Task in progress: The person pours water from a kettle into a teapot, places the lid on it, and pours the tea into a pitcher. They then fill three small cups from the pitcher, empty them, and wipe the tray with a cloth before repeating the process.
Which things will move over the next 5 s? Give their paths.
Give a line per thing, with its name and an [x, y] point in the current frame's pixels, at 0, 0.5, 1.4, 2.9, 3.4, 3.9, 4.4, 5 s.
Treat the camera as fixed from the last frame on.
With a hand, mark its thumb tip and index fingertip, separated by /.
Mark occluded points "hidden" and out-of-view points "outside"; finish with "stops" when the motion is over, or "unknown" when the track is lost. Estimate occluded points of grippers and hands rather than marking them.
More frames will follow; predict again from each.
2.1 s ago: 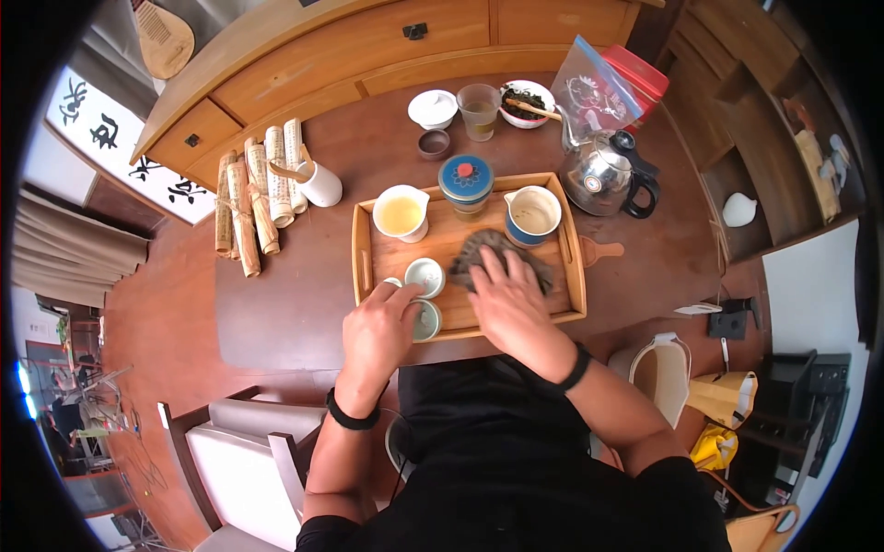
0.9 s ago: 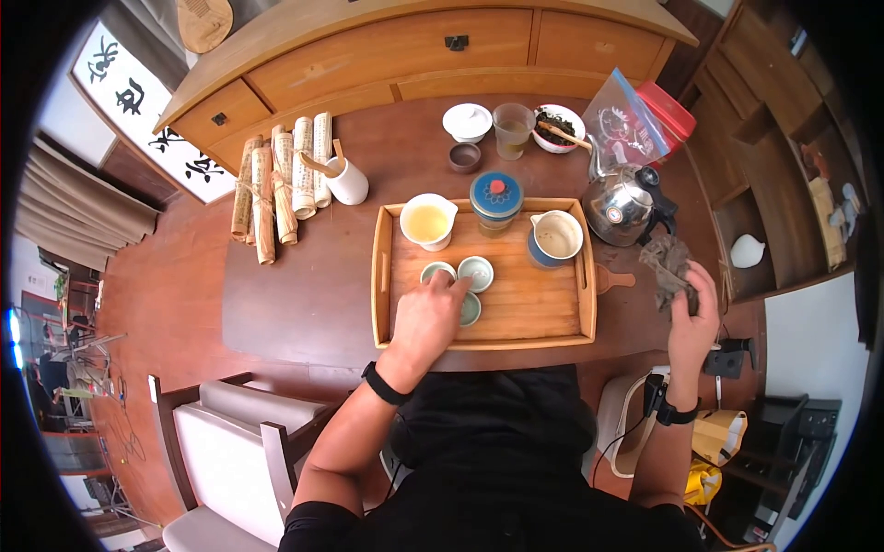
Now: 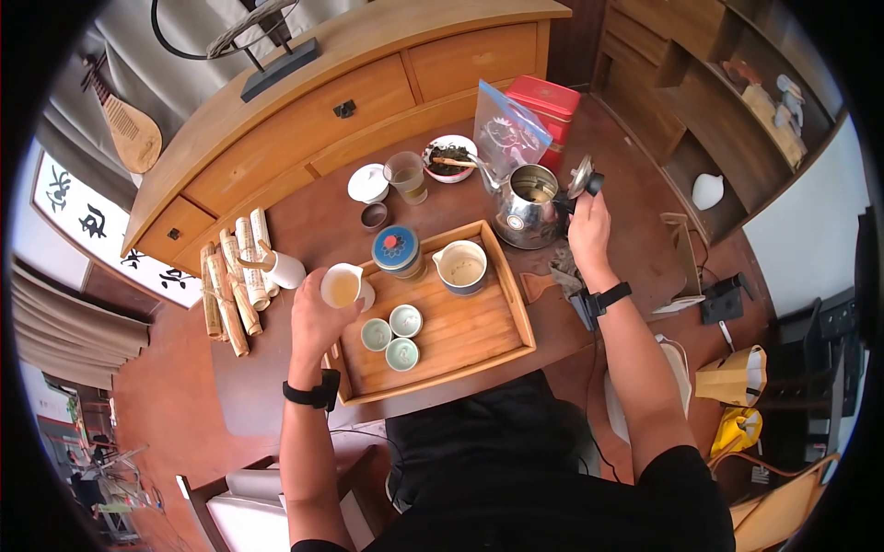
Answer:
white ceramic pitcher: [344, 287] [371, 230] [508, 173] [502, 155] [285, 243] [341, 287] [338, 279] [338, 279]
left hand: [358, 304]/[330, 271] [389, 251]/[350, 202] [506, 195]/[500, 146] [531, 188]/[535, 161] [319, 258]/[280, 222] [352, 307]/[315, 275] [332, 353]/[323, 343] [328, 343]/[324, 338]
right hand: [583, 187]/[574, 189] [581, 187]/[567, 193] [581, 186]/[569, 194] [578, 194]/[569, 188] [582, 191]/[566, 193] [585, 187]/[568, 191] [524, 299]/[533, 292] [504, 283]/[517, 288]

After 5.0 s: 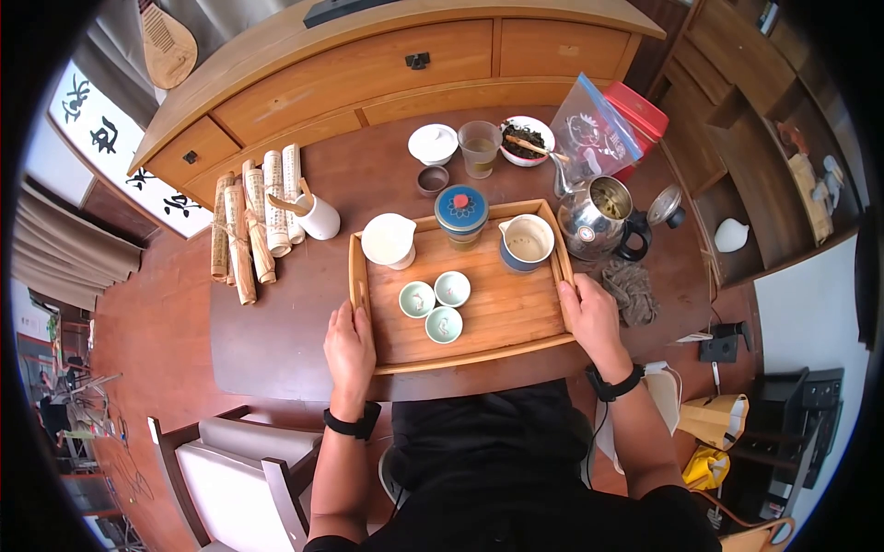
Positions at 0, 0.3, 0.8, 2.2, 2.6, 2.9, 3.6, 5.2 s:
steel kettle lid with black knob: [667, 207] [667, 207] [660, 202] [611, 194] stops
blue pitcher with cream interior: [526, 243] [526, 243] [526, 243] [490, 292] [481, 292] [480, 288] [482, 283] [430, 286]
left hand: [358, 310]/[353, 303] [357, 307]/[351, 300] [398, 316]/[390, 307] [395, 324]/[393, 313] [391, 324]/[390, 312] [390, 324]/[389, 313] [390, 324]/[388, 311] [389, 326]/[383, 307]
right hand: [564, 283]/[574, 291] [562, 285]/[572, 291] [657, 248]/[673, 216] [487, 321]/[491, 260] [480, 319]/[480, 261] [483, 316]/[479, 257] [486, 312]/[482, 249] [440, 316]/[427, 252]

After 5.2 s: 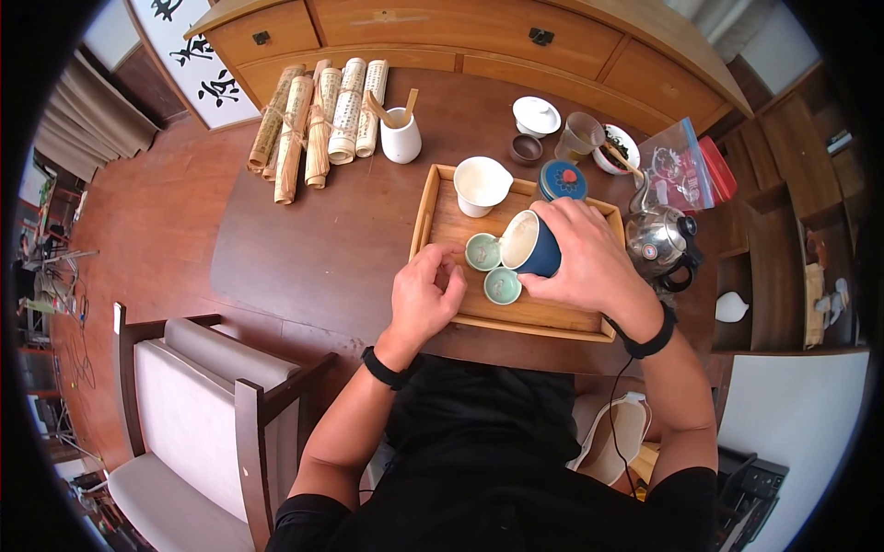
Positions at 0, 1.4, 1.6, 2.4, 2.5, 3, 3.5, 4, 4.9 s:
blue pitcher with cream interior: [529, 244] [541, 289] [546, 283] [587, 246] stops
small celadon teacup: [483, 251] [483, 251] [483, 251] [483, 251] [483, 251] [477, 252] [454, 184] [497, 174] [471, 251]
left hand: [457, 271]/[459, 250] [457, 272]/[459, 250] [457, 271]/[459, 249] [465, 279]/[466, 244] [468, 280]/[473, 236] [477, 276]/[474, 231] [463, 211]/[446, 165] [496, 207]/[505, 152] [503, 308]/[499, 265]
right hand: [527, 276]/[537, 211] [543, 320]/[545, 256] [548, 315]/[550, 250] [579, 273]/[610, 230] [583, 283]/[616, 241] [586, 296]/[613, 265] [588, 297]/[611, 267] [590, 297]/[607, 270] [589, 296]/[603, 273]

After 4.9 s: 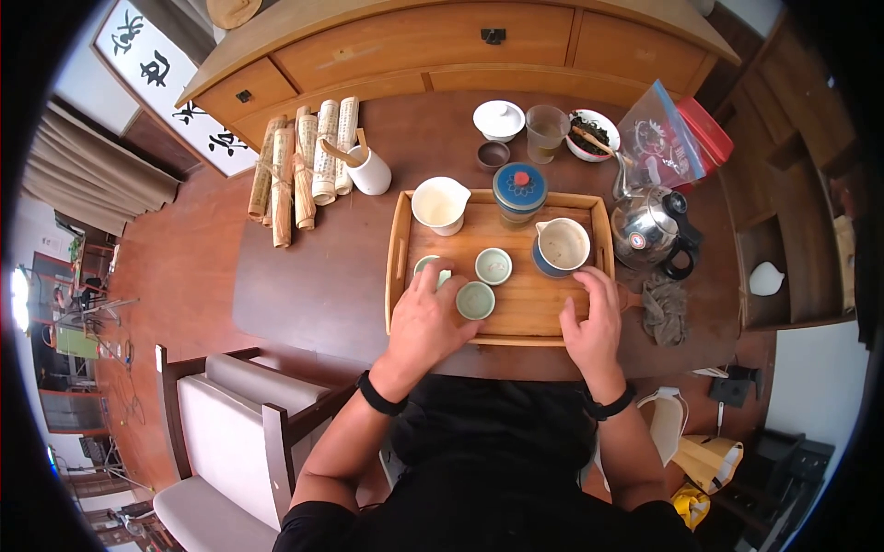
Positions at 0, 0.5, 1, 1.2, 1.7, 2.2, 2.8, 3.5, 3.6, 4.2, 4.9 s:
small celadon teacup: [431, 272] [431, 272] [431, 272] [431, 272] [431, 272] [431, 272] [435, 272] [439, 272] [449, 274] [451, 274] [454, 280]
small celadon teacup: [493, 266] [493, 266] [493, 266] [493, 266] [494, 265] [424, 223] [472, 245] [476, 260] [482, 258] stops
small celadon teacup: [475, 299] [413, 205] [435, 224] [464, 296] [466, 298] [467, 299] [467, 299] [472, 298] [483, 297] stops
left hand: [476, 323]/[465, 282] [418, 229]/[401, 188] [440, 257]/[426, 207] [461, 316]/[449, 270] [499, 294]/[484, 249] [435, 245]/[417, 204] [472, 263]/[458, 220] [463, 292]/[466, 260] [470, 290]/[474, 264] [480, 288]/[480, 272] [440, 283]/[433, 270]

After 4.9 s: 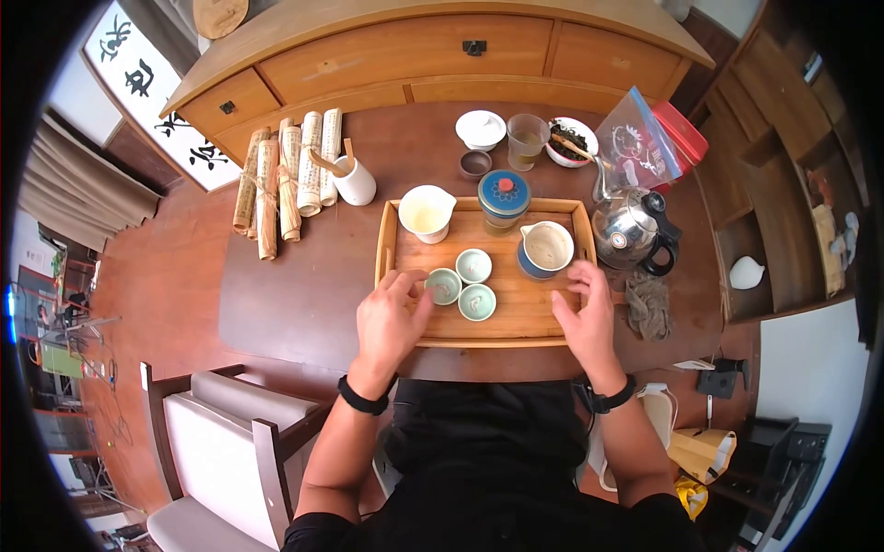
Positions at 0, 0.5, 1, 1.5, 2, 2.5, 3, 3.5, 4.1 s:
blue pitcher with cream interior: [546, 250] [540, 249] [510, 267] [502, 265] [501, 256] [509, 289] [503, 297] [502, 295] [467, 283]
left hand: [429, 290]/[421, 277] [411, 289]/[410, 285] [403, 285]/[401, 282] [402, 286]/[400, 282] unknown
right hand: [553, 296]/[571, 267] [526, 273]/[552, 229] [510, 295]/[522, 237] [507, 292]/[507, 235] [507, 288]/[506, 227] [514, 318]/[514, 255] [514, 324]/[502, 268] [516, 321]/[502, 264] [480, 312]/[467, 252]

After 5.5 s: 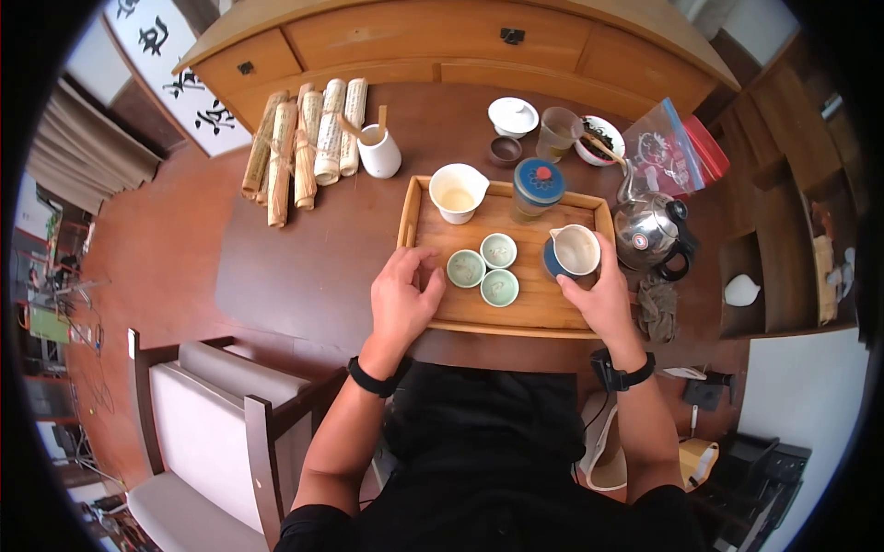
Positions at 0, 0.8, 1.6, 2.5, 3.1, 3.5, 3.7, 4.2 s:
small celadon teacup: [466, 268] [436, 229] [458, 245] [478, 259] stops
small celadon teacup: [499, 250] [499, 250] [499, 250] [499, 250] [499, 250] [499, 250] [499, 250] [483, 240]
small celadon teacup: [499, 287] [499, 287] [499, 287] [482, 270] [463, 178] [495, 286] stops
left hand: [436, 268]/[432, 254] [447, 253]/[417, 218] [456, 267]/[435, 225] [489, 290]/[469, 251] [465, 204]/[465, 154] [499, 307]/[483, 263] [511, 275]/[491, 236] [495, 260]/[474, 218]
right hand: [560, 280]/[589, 234] [569, 292]/[598, 251] stops

